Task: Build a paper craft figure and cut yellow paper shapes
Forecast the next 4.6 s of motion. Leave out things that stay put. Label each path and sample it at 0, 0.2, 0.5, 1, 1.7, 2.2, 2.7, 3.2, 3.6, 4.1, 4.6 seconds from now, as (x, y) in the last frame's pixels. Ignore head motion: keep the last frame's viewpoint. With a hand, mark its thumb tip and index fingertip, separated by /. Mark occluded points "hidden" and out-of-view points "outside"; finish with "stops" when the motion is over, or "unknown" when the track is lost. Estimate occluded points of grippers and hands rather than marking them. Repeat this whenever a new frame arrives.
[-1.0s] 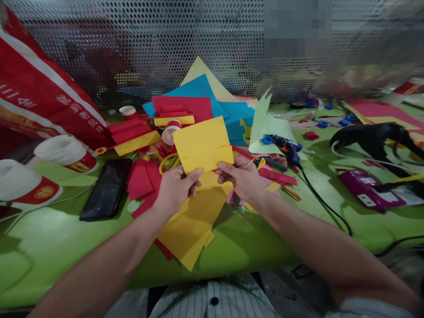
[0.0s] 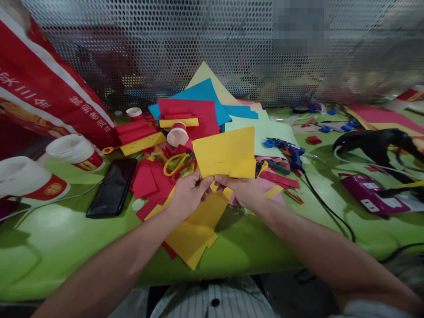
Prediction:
creased yellow paper piece: (225, 154) (226, 154) (219, 153) (203, 147) (244, 138) (261, 133) (272, 129) (261, 134) (261, 135) (249, 138) (248, 136)
red and yellow handled scissors: (184, 162) (184, 162) (184, 162) (184, 162) (191, 157) (192, 160) (206, 177) (209, 179) (209, 179) (186, 165) (189, 175)
left hand: (216, 177)/(208, 190) (213, 176)/(203, 192) (208, 173)/(200, 190) (207, 167)/(201, 182) (181, 172)/(182, 158) (184, 176)/(189, 163) (196, 192)/(205, 172) (197, 198)/(206, 168) (197, 197)/(205, 168) (198, 169)/(192, 159) (186, 183)/(188, 170)
right hand: (214, 177)/(217, 178) (214, 174)/(217, 176) (219, 169)/(220, 169) (220, 167)/(214, 168) (230, 158)/(230, 159) (241, 150)/(242, 152) (247, 147)/(246, 149) (236, 157)/(239, 155) (238, 156)/(236, 157) (236, 155)/(234, 156) (232, 158)/(230, 158)

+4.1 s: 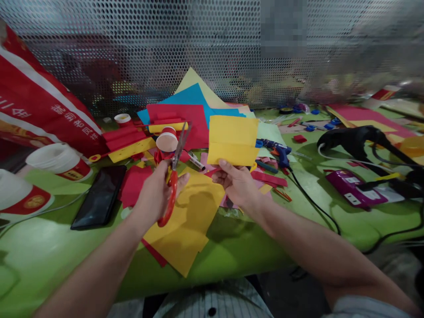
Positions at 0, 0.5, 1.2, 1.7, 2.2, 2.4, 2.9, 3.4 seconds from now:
creased yellow paper piece: (233, 141) (232, 139) (206, 157) (206, 159) (201, 174) (201, 174) (200, 156) (209, 155)
red and yellow handled scissors: (173, 170) (179, 180) (155, 186) stops
left hand: (186, 174)/(181, 164) (177, 188)/(178, 174) (197, 176)/(191, 191) (200, 177)/(196, 184) (187, 171)/(189, 171) (192, 174)/(192, 179) (203, 180)/(200, 182) (206, 186)/(201, 190)
right hand: (221, 158)/(220, 160) (218, 161)/(217, 161) (208, 171)/(206, 175) (208, 171)/(208, 175) (209, 175)/(206, 175) (207, 173)/(207, 172) (210, 172)/(203, 174) (201, 180)/(204, 180)

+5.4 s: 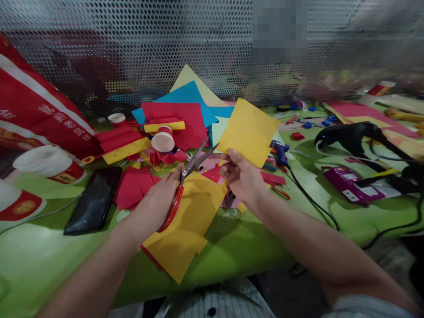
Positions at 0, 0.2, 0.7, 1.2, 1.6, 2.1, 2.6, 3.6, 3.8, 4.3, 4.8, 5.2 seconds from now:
creased yellow paper piece: (248, 133) (244, 135) (235, 141) (234, 142) (235, 142) (234, 141) (233, 139) (229, 136) (228, 136) (225, 138) (224, 136) (220, 136)
right hand: (229, 149)/(229, 154) (223, 154)/(223, 157) (217, 162)/(214, 164) (216, 164)/(214, 164) (214, 165)/(212, 165) (215, 164)/(214, 164) (216, 162)/(216, 164) (215, 163)/(217, 164) (216, 164)/(218, 165) (220, 169)/(220, 168) (216, 162)/(213, 167) (215, 164)/(215, 169)

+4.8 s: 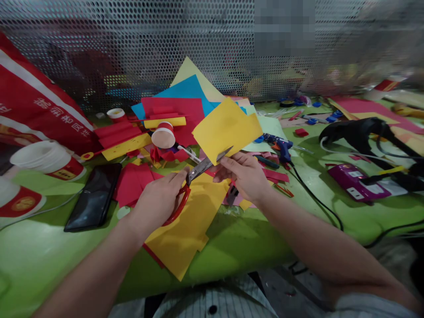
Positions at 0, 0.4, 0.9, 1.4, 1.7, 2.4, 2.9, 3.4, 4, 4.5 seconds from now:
creased yellow paper piece: (227, 131) (223, 131) (220, 135) (211, 137) (208, 139) (207, 143) (207, 145) (207, 138) (204, 147) (203, 150)
left hand: (173, 188)/(186, 172) (168, 189)/(184, 172) (168, 190)/(185, 173) (167, 189)/(185, 175) (168, 190)/(185, 174) (169, 190)/(184, 179) (169, 191)/(184, 180) (176, 188)/(190, 179) (179, 186)/(189, 182) (174, 189)/(185, 185)
right hand: (219, 158)/(215, 164) (217, 160)/(217, 166) (220, 162)/(218, 167) (223, 164)/(221, 170) (223, 163)/(222, 169) (225, 163)/(225, 170) (224, 164)/(225, 171) (226, 160)/(223, 167) (222, 165)/(225, 185) (221, 167)/(227, 186)

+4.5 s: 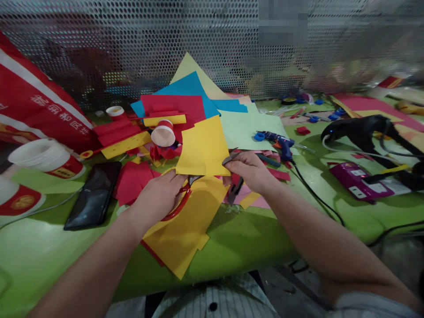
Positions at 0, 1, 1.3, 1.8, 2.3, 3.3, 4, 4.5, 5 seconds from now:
creased yellow paper piece: (203, 148) (189, 161) stops
red and yellow handled scissors: (187, 183) (180, 180) (179, 176) (179, 169) (181, 170) (181, 172) (193, 176) (199, 179) (199, 180)
small yellow paper cutout: hidden (223, 155) (223, 155) (203, 177) (202, 184) (202, 184) (211, 166) (220, 166) (221, 167)
left hand: (174, 187)/(185, 184) (170, 189)/(176, 183) (176, 183)/(181, 185) (198, 177)/(194, 166) (200, 183)/(194, 167) (200, 184)/(193, 166) unknown
right hand: (221, 165)/(228, 185) (215, 160)/(217, 166) (214, 160)/(217, 159) (198, 184)/(195, 177) (196, 191)/(186, 182) (200, 180)/(202, 185) (208, 168)/(211, 169) (223, 160)/(223, 161) (220, 163)/(221, 162)

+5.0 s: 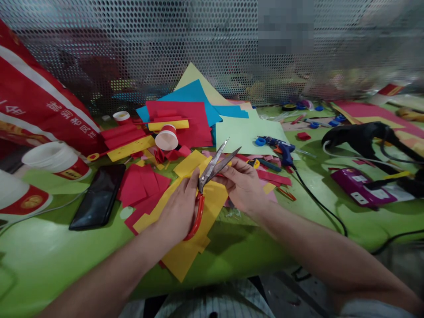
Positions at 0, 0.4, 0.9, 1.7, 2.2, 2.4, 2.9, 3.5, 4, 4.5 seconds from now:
creased yellow paper piece: (192, 164) (192, 164) (192, 164) (192, 164) (192, 164) (192, 164) (192, 164) (192, 164) (292, 143) (218, 154)
red and yellow handled scissors: (201, 183) (201, 183) (200, 182) (198, 181) (186, 173) (188, 172) (183, 171) (166, 161) (160, 158) (137, 153)
small yellow paper cutout: (223, 170) (222, 170) (227, 167) (229, 164) (218, 168) (208, 177) (195, 180) (185, 175) (180, 172) (164, 162)
left hand: (191, 201)/(200, 172) (188, 197)/(199, 171) (186, 196)/(197, 168) (182, 193)/(193, 169) (193, 182)/(191, 172) (206, 185)/(198, 168) (199, 183)/(194, 167) (184, 173)/(179, 158) (180, 170)/(172, 155) (160, 160)/(155, 153)
right hand: (222, 166)/(223, 166) (222, 166)/(223, 166) (222, 167)/(221, 167) (220, 167)/(222, 168) (212, 171)/(215, 171) (203, 185)/(206, 178) (236, 158)/(232, 150) (294, 151)/(294, 150) (295, 159)/(292, 154) (236, 157)/(227, 153)

